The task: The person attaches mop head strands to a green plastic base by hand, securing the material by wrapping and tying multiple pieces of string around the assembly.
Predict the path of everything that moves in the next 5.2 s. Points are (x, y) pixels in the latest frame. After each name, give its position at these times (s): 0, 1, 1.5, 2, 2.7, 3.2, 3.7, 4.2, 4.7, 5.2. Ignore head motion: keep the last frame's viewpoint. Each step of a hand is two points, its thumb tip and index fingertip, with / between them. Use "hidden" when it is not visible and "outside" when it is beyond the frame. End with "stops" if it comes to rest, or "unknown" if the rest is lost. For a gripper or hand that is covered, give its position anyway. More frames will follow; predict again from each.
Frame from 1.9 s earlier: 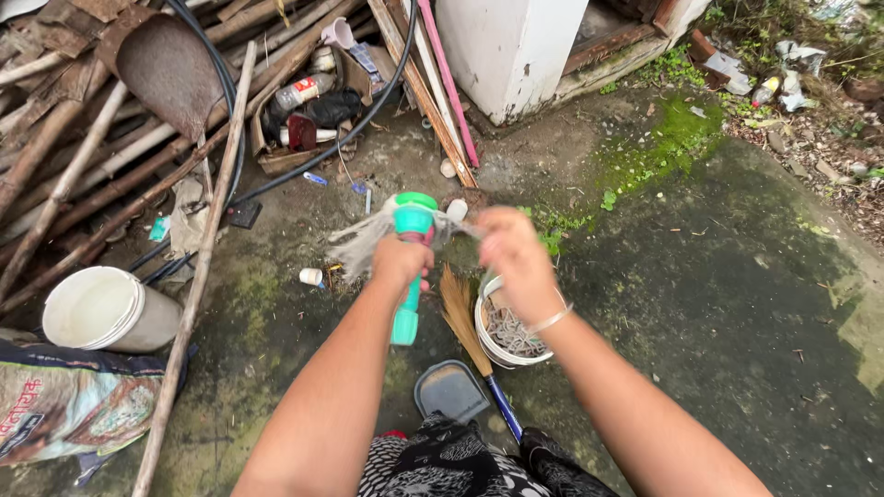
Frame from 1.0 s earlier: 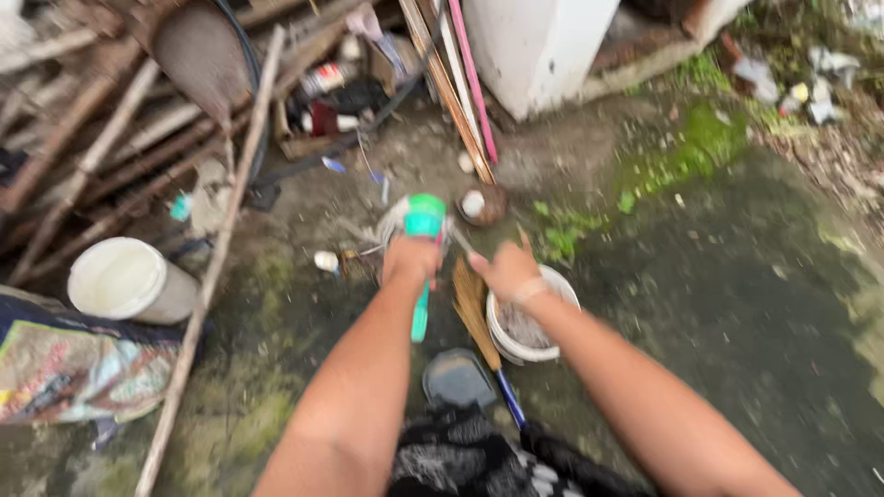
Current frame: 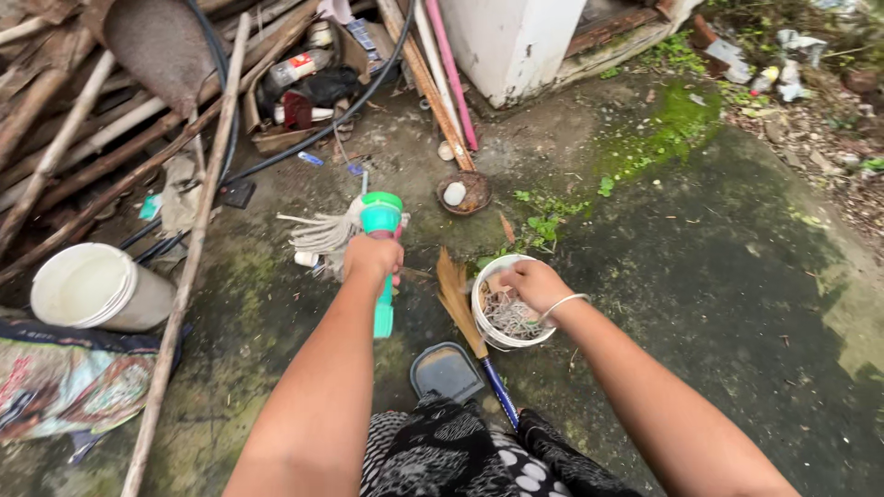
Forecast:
green plastic mop head with strands: (380, 232) (412, 249) (410, 247) (421, 244) (398, 260) (376, 257) (343, 238) (358, 250) (324, 261) (405, 258)
grey mop string: hidden (559, 234) (547, 263) hidden hidden hidden hidden hidden hidden hidden
grey mop string: hidden hidden hidden hidden (423, 259) (400, 280) (390, 214) (365, 257) (452, 254) (544, 237)
left hand: (399, 259)/(396, 258) (429, 275)/(418, 261) (429, 271)/(417, 260) (439, 263)/(428, 256) (396, 279)/(377, 268) (364, 269)/(352, 265) (348, 266)/(336, 262) (354, 271)/(347, 268) (337, 281)/(328, 288) (420, 276)/(411, 278)
right hand: (504, 277)/(508, 286) (571, 244)/(565, 242) (569, 245)/(565, 239) (544, 234)/(546, 236) (428, 255)/(435, 260) (396, 284)/(415, 296) (441, 198)/(432, 215) (357, 268)/(385, 278) (450, 276)/(452, 275) (542, 255)/(552, 248)

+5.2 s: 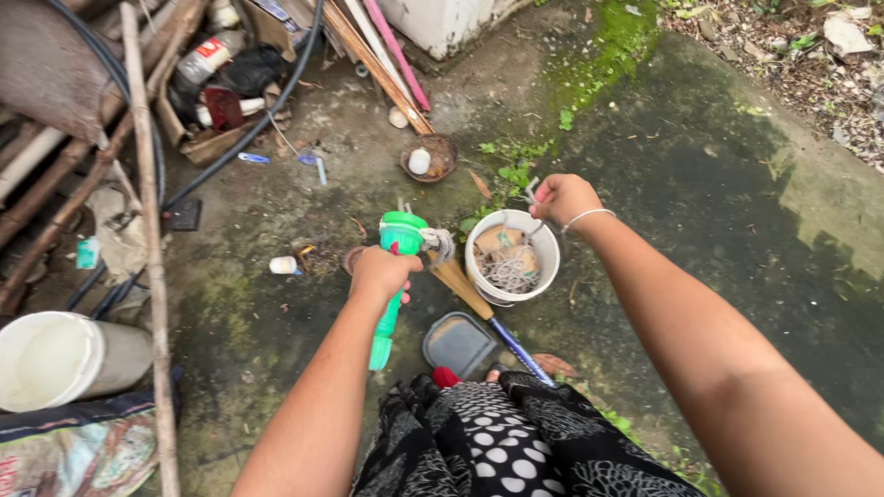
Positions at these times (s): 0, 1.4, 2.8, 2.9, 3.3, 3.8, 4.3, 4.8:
green plastic mop head with strands: (399, 248) (444, 213) (456, 194) (432, 197) (429, 163) (435, 186) (366, 204) (428, 206)
grey mop string: hidden hidden hidden hidden (484, 169) (469, 197) (511, 208) (540, 216)
left hand: (420, 264)/(410, 269) (462, 238)/(449, 251) (461, 215)/(442, 215) (434, 215)/(414, 222) (438, 191)/(420, 191) (433, 211)/(417, 208) (383, 233)/(375, 241) (449, 227)/(440, 239)
right hand: (532, 213)/(540, 204) (473, 217)/(490, 219) (490, 152)/(489, 175) (494, 165)/(492, 183) (482, 182)/(503, 177) (471, 192)/(490, 220) (509, 212)/(518, 213) (540, 210)/(543, 203)

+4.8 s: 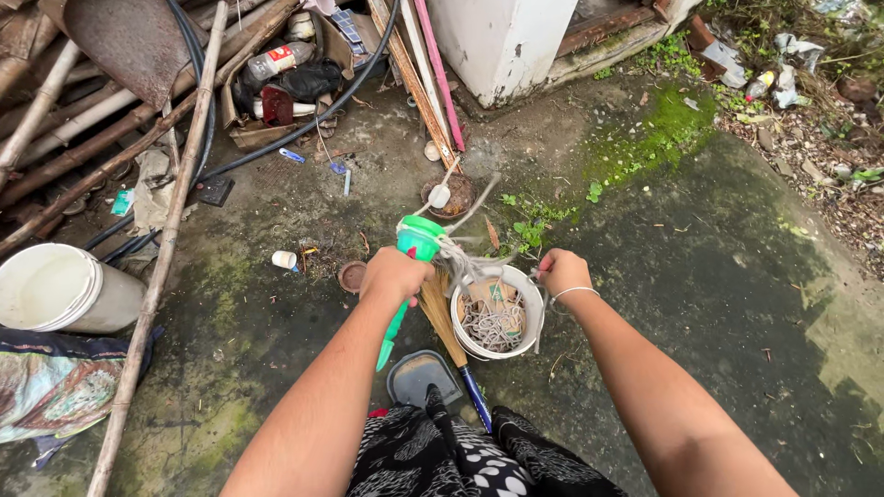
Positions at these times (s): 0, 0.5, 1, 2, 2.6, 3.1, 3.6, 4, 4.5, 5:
green plastic mop head with strands: (416, 248) (433, 247) (431, 240) (423, 236) (419, 237) (422, 217) (418, 239) (402, 256) (332, 266) (336, 257)
grey mop string: hidden hidden hidden hidden hidden hidden (461, 237) (434, 239) (343, 286) (360, 245)
left hand: (430, 274)/(418, 283) (447, 275)/(435, 282) (444, 269)/(432, 278) (433, 266)/(420, 270) (432, 268)/(418, 270) (425, 232)/(404, 234) (436, 269)/(413, 263) (426, 258)/(421, 262) (361, 270)/(363, 276) (360, 267)/(354, 269)
right hand: (540, 277)/(545, 271) (517, 233)/(515, 227) (465, 237)/(467, 239) (469, 227)/(464, 228) (453, 238)/(456, 256) (446, 241)/(451, 263) (479, 243)/(477, 239) (447, 239)/(451, 254) (356, 321)/(380, 331) (434, 249)/(435, 277)

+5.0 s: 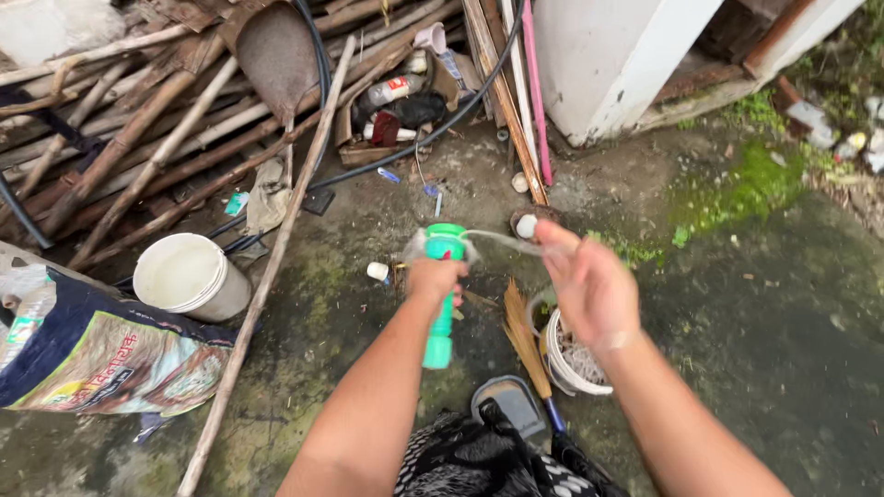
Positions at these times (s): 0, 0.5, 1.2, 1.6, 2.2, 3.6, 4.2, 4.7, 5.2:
green plastic mop head with strands: (443, 260) (450, 266) (439, 261) (459, 266) (462, 261) (451, 256) (471, 242) (453, 250) (417, 244)
grey mop string: (508, 242) (480, 271) (489, 265) (493, 262) (492, 274) (489, 296) (505, 251) (480, 261) (549, 279)
left hand: (466, 270)/(459, 272) (461, 289)/(449, 288) (457, 275)/(451, 276) (479, 288)/(473, 283) (475, 276)/(466, 280) (466, 275)/(458, 281) (477, 268)/(466, 268) (456, 275)/(440, 264) (429, 268)/(420, 273)
right hand: (583, 249)/(579, 275) (486, 282)/(502, 286) (524, 296)/(537, 305) (494, 269)/(502, 261) (495, 278)/(509, 295) (531, 255)/(535, 274) (507, 265)/(552, 244) (486, 272)/(501, 293) (543, 286)/(556, 294)

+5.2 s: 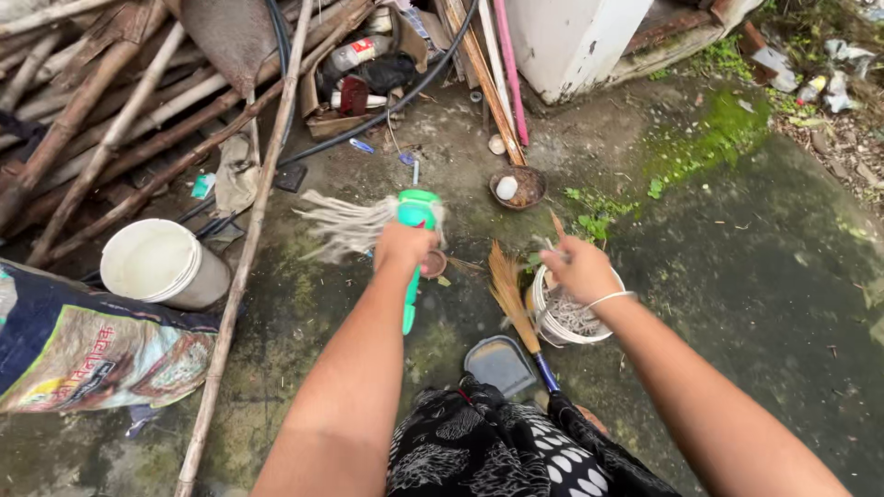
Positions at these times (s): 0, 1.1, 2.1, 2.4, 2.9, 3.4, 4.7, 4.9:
green plastic mop head with strands: (414, 221) (533, 248) (559, 238) (562, 239) (528, 235) (526, 212) stops
grey mop string: (550, 248) (616, 284) hidden hidden hidden hidden hidden hidden
left hand: (428, 245)/(419, 250) (556, 258)/(540, 256) (586, 254)/(568, 240) (588, 258)/(570, 247) (547, 247)/(535, 244) (558, 212)/(533, 222) (561, 221)/(537, 229) (560, 215)/(535, 222)
right hand: (545, 256)/(557, 263) (630, 278)/(637, 265) (590, 222)/(596, 219) (604, 216)/(612, 210) (554, 250)/(574, 251) (562, 226)/(565, 236) (560, 222)/(573, 223) (564, 216)/(571, 212)

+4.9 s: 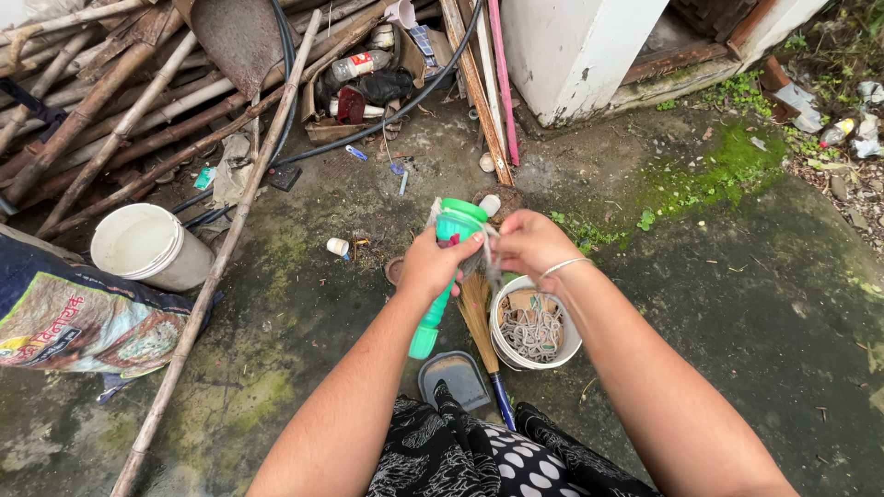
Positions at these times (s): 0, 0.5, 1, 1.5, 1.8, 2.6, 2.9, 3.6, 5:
green plastic mop head with strands: (454, 235) (449, 236) (426, 219) (339, 216) (421, 221) (452, 252) (442, 253) (415, 228) (403, 221)
grey mop string: (489, 243) (486, 228) (469, 247) (611, 338) (587, 276) hidden hidden hidden hidden
left hand: (481, 238)/(464, 242) (477, 236)/(461, 255) (453, 203)/(441, 236) (369, 184)/(348, 209) (451, 205)/(438, 228) (457, 223)/(463, 251) (447, 227)/(456, 256) (425, 257)/(412, 224) (410, 248)/(403, 238)
right hand: (497, 239)/(504, 235) (504, 226)/(499, 237) (482, 276)/(495, 292) (633, 295)/(639, 320) (598, 288)/(604, 291) (541, 238)/(543, 234) (476, 244)/(478, 240) (445, 247)/(442, 246) (427, 230)/(427, 223)

